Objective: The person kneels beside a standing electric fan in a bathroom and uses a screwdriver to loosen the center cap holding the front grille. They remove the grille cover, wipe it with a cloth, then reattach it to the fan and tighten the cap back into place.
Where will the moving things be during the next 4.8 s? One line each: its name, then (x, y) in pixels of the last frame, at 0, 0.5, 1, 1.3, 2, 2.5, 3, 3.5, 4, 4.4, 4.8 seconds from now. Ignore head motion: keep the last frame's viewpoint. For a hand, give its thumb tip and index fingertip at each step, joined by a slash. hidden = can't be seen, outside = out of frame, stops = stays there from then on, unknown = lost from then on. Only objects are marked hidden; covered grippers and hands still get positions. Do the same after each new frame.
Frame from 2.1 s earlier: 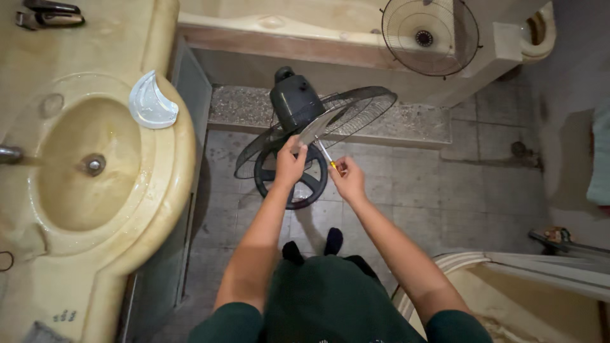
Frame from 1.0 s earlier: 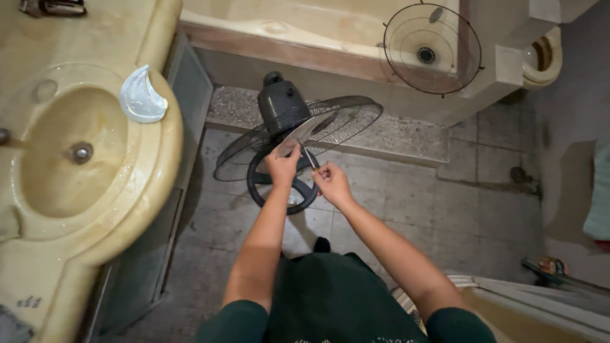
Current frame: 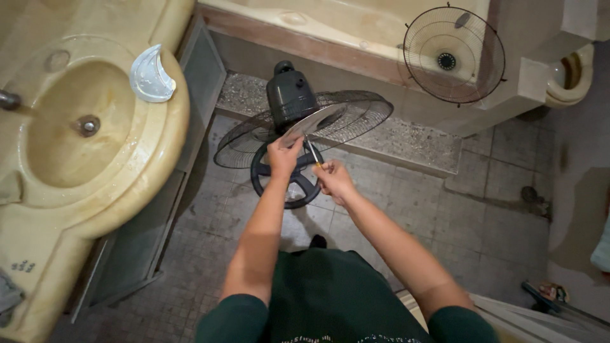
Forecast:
right hand: (313, 166)/(319, 169) (318, 160)/(311, 168) (316, 161)/(308, 168) (309, 163)/(314, 167) (310, 164)/(316, 165) (314, 158)/(307, 166) (310, 157)/(306, 166) (311, 153)/(306, 163) (308, 163)/(315, 165) (317, 154)/(309, 165) (306, 161)/(312, 165)

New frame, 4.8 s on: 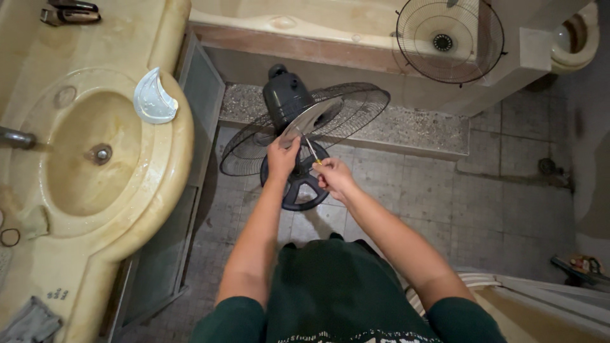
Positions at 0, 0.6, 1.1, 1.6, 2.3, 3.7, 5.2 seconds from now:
yellow-handled screwdriver: (316, 159) (316, 163) (315, 157) (314, 156) (314, 149) (311, 151) (102, 276)
translucent fan blade assembly: (307, 119) (308, 119) (309, 119) (311, 118) (308, 120) (279, 144) (306, 151)
left hand: (300, 135)/(298, 129) (298, 135)/(295, 127) (299, 136)/(296, 129) (296, 135)/(293, 129) (287, 125)/(289, 119) (263, 146)/(272, 146) (95, 307)/(96, 304)
right hand: (311, 162)/(318, 166) (318, 156)/(311, 167) (315, 157)/(316, 166) (318, 155)/(312, 160) (310, 150)/(307, 142) (311, 160)/(313, 135) (103, 287)/(101, 280)

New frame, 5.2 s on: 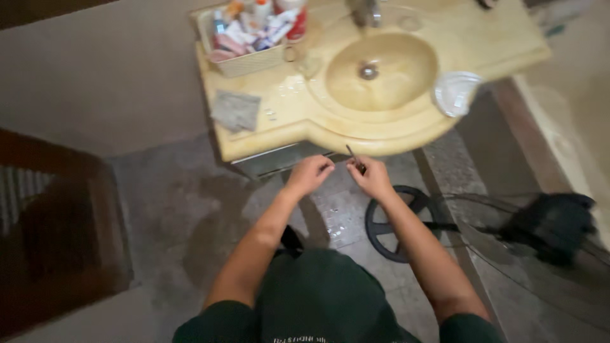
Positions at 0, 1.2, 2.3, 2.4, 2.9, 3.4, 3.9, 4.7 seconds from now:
yellow-handled screwdriver: (356, 161) (257, 92) (387, 192) (404, 212) (491, 278) (513, 256) (526, 245) (586, 308)
translucent fan blade assembly: (488, 244) (488, 244) (488, 244) (488, 244) (488, 244) (490, 236) (491, 232) (499, 237)
left hand: (331, 169)/(330, 167) (245, 93)/(242, 89) (365, 153)/(366, 151) (379, 173)/(380, 171) (455, 258)/(459, 256) (483, 269)/(482, 266) (491, 265)/(488, 261) (543, 255)/(543, 249)
right hand: (350, 167)/(350, 161) (259, 95)/(257, 92) (381, 184)/(386, 183) (398, 203)/(402, 203) (488, 280)/(494, 280) (527, 265)/(527, 261) (538, 252)/(537, 252) (569, 292)/(571, 292)

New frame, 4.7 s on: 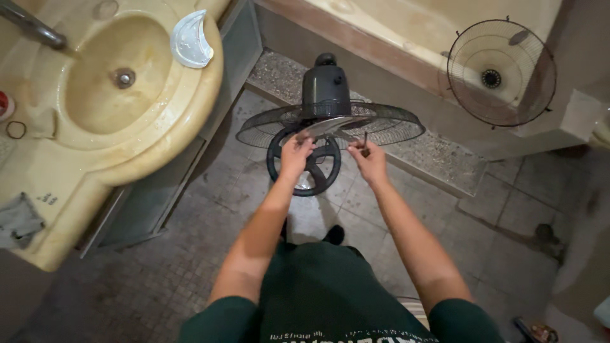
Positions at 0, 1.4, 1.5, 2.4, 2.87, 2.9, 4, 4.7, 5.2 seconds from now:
yellow-handled screwdriver: (365, 148) (328, 143) (328, 141) (329, 135) (326, 137) (326, 137) (314, 160) (315, 157) (320, 157)
right hand: (348, 147)/(350, 144) (312, 135)/(313, 132) (312, 133)/(312, 130) (308, 128)/(323, 127) (306, 130)/(320, 138) (307, 131)/(320, 139) (310, 168)/(314, 152) (318, 159)/(318, 160) (315, 160)/(320, 156)

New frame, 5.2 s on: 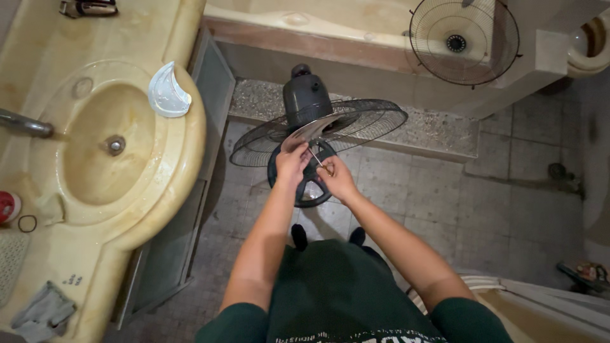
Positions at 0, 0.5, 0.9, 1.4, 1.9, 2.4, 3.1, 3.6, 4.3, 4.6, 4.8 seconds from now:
yellow-handled screwdriver: (319, 163) (321, 163) (318, 163) (320, 164) (325, 164) (327, 166) (332, 161) (335, 163) (333, 163) (331, 159) (329, 156)
translucent fan blade assembly: (310, 131) (308, 132) (309, 131) (317, 130) (318, 127) (321, 130) (328, 128) (327, 127) (327, 127) (324, 126) (322, 126)
left hand: (308, 142)/(302, 137) (307, 141)/(304, 135) (305, 144)/(300, 134) (308, 142)/(308, 136) (305, 144)/(304, 137) (305, 147)/(307, 138) (312, 145)/(316, 135) (310, 146)/(313, 137) (310, 148)/(314, 138) (307, 147)/(310, 138) (307, 146)/(310, 141)
right hand: (315, 167)/(319, 162) (318, 168)/(322, 164) (317, 168)/(320, 165) (322, 165)/(317, 168) (322, 167)/(326, 168) (329, 165)/(325, 172) (337, 163)/(335, 170) (337, 162)/(339, 168) (335, 158)/(335, 171) (337, 154)/(333, 168) (334, 157)/(338, 163)

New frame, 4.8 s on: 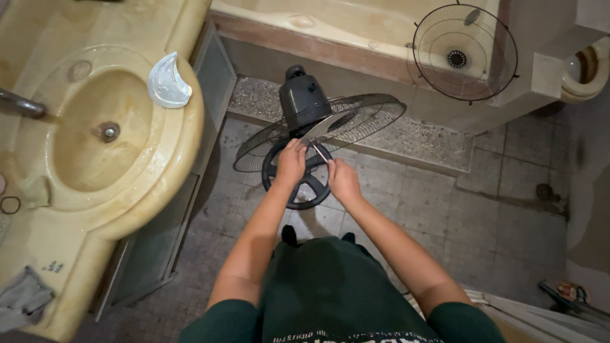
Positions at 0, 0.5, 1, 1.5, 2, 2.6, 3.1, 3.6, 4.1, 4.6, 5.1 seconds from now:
yellow-handled screwdriver: (325, 159) (326, 169) (326, 164) (331, 162) (325, 164) (324, 164) (323, 165) (324, 171) (320, 172) (321, 166) (321, 165)
right hand: (330, 160)/(333, 167) (330, 168)/(328, 173) (328, 169)/(326, 176) (332, 167)/(338, 168) (328, 165)/(324, 176) (327, 163)/(322, 172) (322, 171)/(328, 172) (327, 164)/(320, 174) (319, 171)/(321, 175) (325, 162)/(324, 172) (326, 162)/(320, 171)

